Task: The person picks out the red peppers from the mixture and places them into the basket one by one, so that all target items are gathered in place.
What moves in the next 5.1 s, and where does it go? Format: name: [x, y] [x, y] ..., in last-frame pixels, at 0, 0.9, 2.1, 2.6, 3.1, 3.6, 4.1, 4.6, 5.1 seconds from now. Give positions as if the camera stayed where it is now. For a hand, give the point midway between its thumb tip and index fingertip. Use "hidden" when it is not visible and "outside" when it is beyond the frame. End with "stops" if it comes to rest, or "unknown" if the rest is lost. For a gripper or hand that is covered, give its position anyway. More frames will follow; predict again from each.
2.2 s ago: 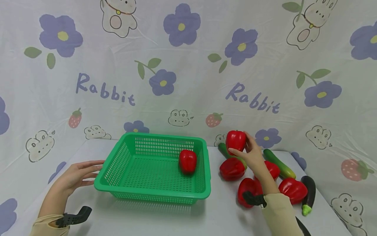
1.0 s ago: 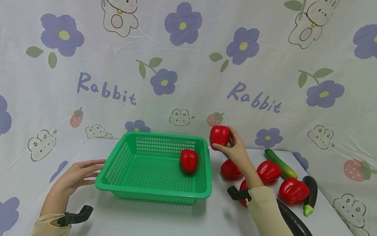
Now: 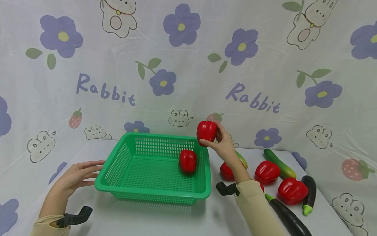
red bell pepper: [207, 132] [196, 130] [182, 135] [178, 140] [172, 143] [169, 146] [169, 150] [169, 153] [169, 157]
right hand: [210, 130] [199, 128] [186, 133] [182, 135] [177, 138] [175, 141] [173, 146] [174, 148] [174, 151]

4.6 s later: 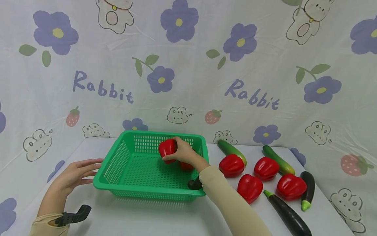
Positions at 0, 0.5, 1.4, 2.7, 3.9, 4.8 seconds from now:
right hand: [173, 146] [173, 149] [172, 151] [174, 153] [175, 147] [178, 140]

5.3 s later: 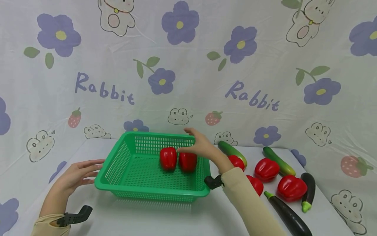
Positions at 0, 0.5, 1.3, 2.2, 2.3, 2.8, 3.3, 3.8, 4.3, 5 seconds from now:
right hand: [185, 137] [194, 136] [211, 141] [231, 152] [232, 153] [232, 156] [232, 157] [240, 155] [253, 154] [261, 161]

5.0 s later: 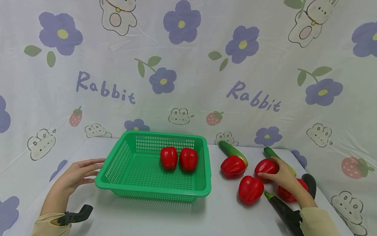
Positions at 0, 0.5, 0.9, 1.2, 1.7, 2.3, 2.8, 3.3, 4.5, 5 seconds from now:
red bell pepper: [267, 169] [266, 169] [266, 169] [266, 169] [266, 168] [263, 158] [251, 151] [242, 146] [215, 134] [203, 131]
right hand: [261, 161] [263, 162] [263, 162] [263, 162] [263, 162] [260, 153] [250, 146] [242, 141] [217, 131] [206, 128]

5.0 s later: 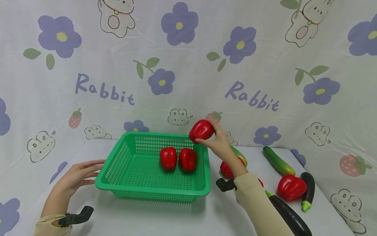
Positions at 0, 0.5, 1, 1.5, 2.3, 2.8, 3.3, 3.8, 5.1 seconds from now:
red bell pepper: [201, 131] [189, 128] [177, 129] [168, 136] [156, 143] [152, 149] [150, 154] [152, 155] [151, 158]
right hand: [205, 128] [193, 126] [181, 127] [172, 133] [162, 140] [158, 144] [156, 149] [157, 150] [160, 153]

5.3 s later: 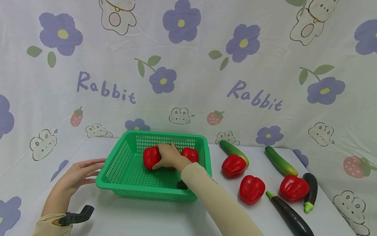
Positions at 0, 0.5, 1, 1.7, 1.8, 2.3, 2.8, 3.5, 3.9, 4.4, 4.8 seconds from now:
right hand: [161, 153] [161, 150] [159, 147] [165, 138] [167, 137] [177, 136] [191, 134] [211, 138] [220, 143] [223, 149] [228, 151]

